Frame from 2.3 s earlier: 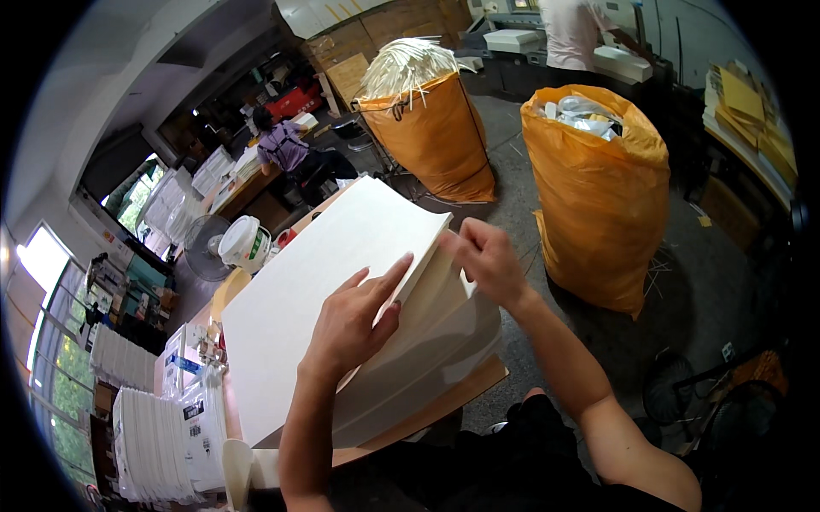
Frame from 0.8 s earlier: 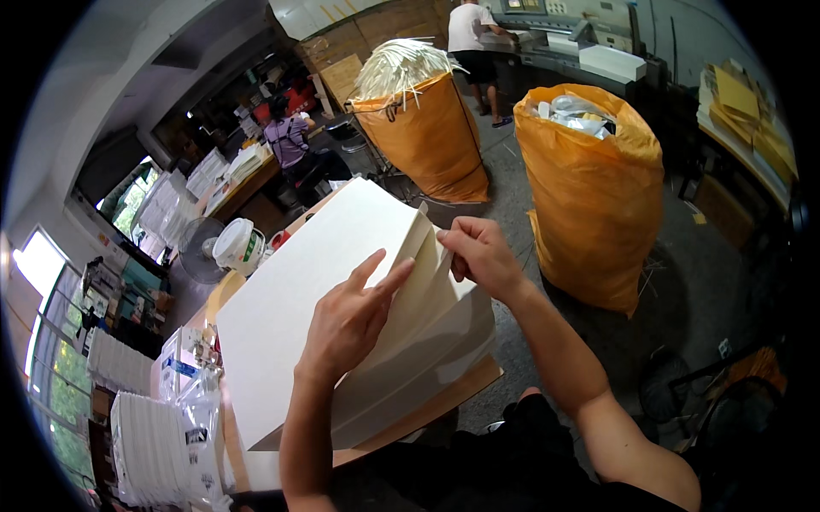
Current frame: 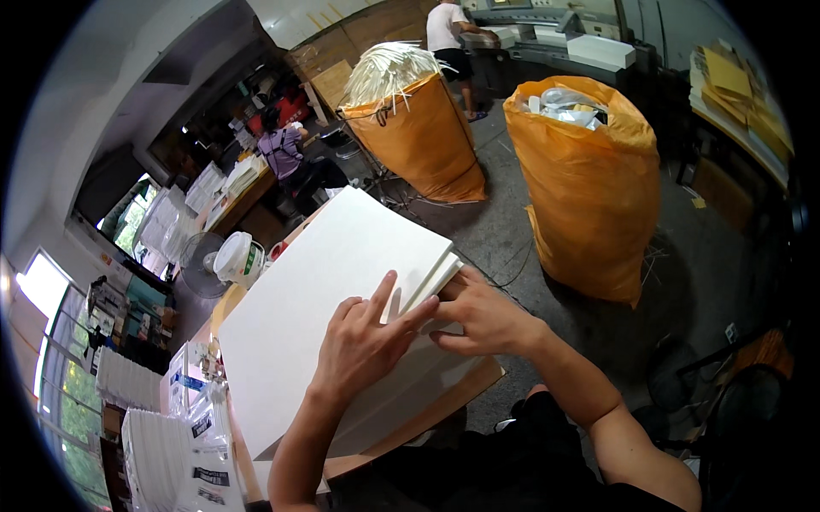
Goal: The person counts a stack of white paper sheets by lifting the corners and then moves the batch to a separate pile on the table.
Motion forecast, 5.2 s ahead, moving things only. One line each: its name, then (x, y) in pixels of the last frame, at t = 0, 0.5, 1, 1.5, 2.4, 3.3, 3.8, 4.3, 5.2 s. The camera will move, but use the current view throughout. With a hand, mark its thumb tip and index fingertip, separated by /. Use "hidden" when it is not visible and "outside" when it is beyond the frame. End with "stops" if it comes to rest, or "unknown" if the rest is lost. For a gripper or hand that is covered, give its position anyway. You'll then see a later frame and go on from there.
left hand: (409, 336)/(428, 297) (403, 316)/(388, 266) (388, 307)/(403, 285) (400, 329)/(404, 285) (389, 309)/(399, 278) (400, 320)/(411, 285) (408, 330)/(415, 284) (412, 312)/(386, 256) (412, 326)/(407, 283)
right hand: (436, 341)/(417, 312) (469, 273)/(487, 281) (424, 244)/(443, 263) (435, 235)/(451, 261) (428, 248)/(444, 269) (438, 238)/(447, 260) (435, 310)/(438, 300) (442, 313)/(441, 300) (426, 246)/(448, 262)

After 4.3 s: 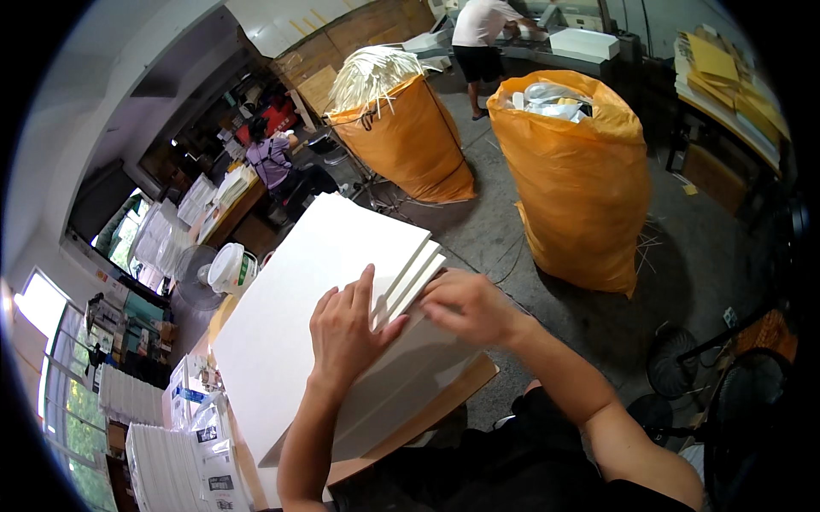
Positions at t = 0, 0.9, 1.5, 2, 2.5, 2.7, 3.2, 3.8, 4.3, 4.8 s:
batch of white paper sheets: (311, 297) (296, 301) (298, 298) (297, 298) (298, 300) (298, 301) (298, 302) (298, 302) (302, 308) (273, 359)
left hand: (398, 316)/(369, 262) (399, 329)/(391, 288) (376, 309)/(394, 282) (392, 332)/(392, 289) (382, 315)/(390, 282) (390, 326)/(392, 289) (379, 311)/(394, 285) (394, 332)/(395, 290) (345, 383)/(324, 340) (336, 459)/(313, 449)
right hand: (427, 315)/(426, 302) (408, 250)/(430, 265) (410, 247)/(427, 270) (417, 245)/(430, 267) (413, 247)/(429, 269) (415, 245)/(431, 266) (415, 251)/(432, 272) (430, 291)/(440, 286) (403, 371)/(400, 324) (425, 354)/(420, 321)

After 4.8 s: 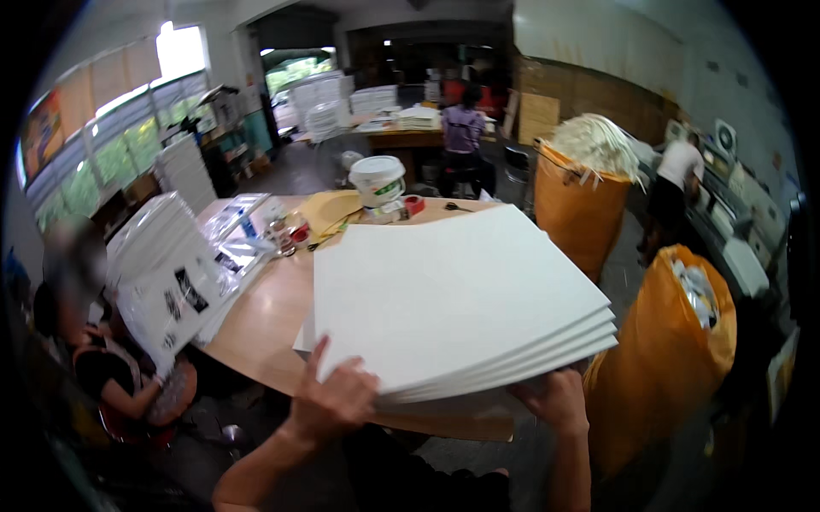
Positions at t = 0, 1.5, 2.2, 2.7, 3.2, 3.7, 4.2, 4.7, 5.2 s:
batch of white paper sheets: (451, 297) (240, 360) (277, 329) stops
tall stack of white paper: (442, 404) (442, 404) (442, 404) (445, 321) (437, 307) (433, 295) (424, 295) (430, 285) (483, 334)
left hand: (367, 401)/(366, 380) (242, 437)/(238, 430) (262, 389)/(269, 385) (333, 384)/(332, 375) (322, 356)/(331, 353) (270, 296)/(287, 282) (308, 309)/(312, 293) (289, 317)/(298, 305) (473, 314)/(481, 306)
right hand: (511, 386)/(528, 361) (286, 372)/(293, 364) (471, 449)/(468, 450) (546, 402)/(544, 393) (535, 379)/(526, 379) (598, 343)/(582, 330) (582, 332)/(570, 322) (572, 337)/(567, 320) (558, 327)/(556, 320)

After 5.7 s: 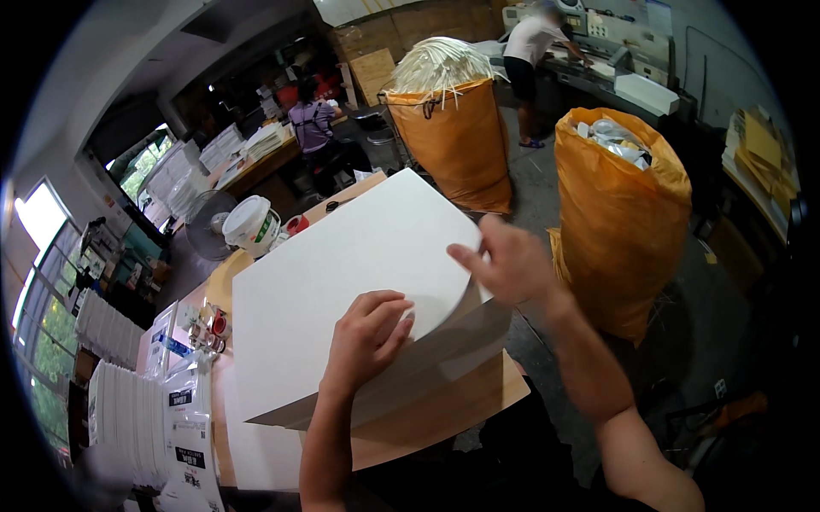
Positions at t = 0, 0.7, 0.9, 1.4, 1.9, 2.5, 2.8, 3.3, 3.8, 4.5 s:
left hand: (398, 316)/(400, 300) (418, 347)/(395, 291) (414, 343)/(397, 294) (406, 331)/(411, 297) (409, 341)/(400, 294) (406, 334)/(391, 286) (398, 321)/(398, 285) (404, 329)/(402, 289) (412, 338)/(411, 296) (416, 323)/(415, 284)
right hand: (465, 238)/(488, 255) (467, 219)/(478, 247) (472, 216)/(482, 245) (470, 215)/(481, 244) (477, 212)/(484, 245) (471, 231)/(493, 255) (472, 221)/(486, 248) (476, 219)/(488, 246) (479, 217)/(490, 242) (438, 340)/(442, 304)

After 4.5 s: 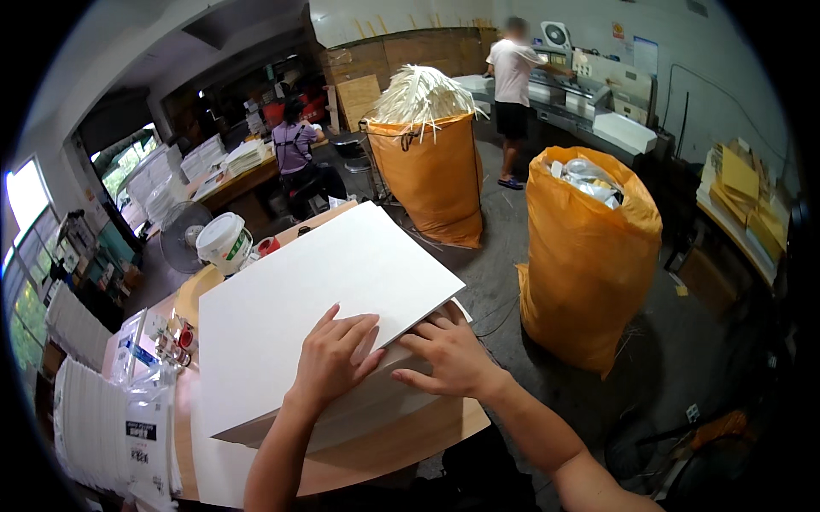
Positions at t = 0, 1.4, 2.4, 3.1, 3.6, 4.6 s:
left hand: (377, 355)/(377, 317) (378, 348)/(384, 320) (374, 344)/(384, 321) (374, 342)/(386, 320) (381, 358)/(382, 323) (378, 347)/(384, 302)
right hand: (397, 372)/(402, 338) (441, 270)/(454, 295) (437, 271)/(448, 298) (435, 273)/(446, 295) (445, 271)/(453, 291) (461, 314)/(475, 325)

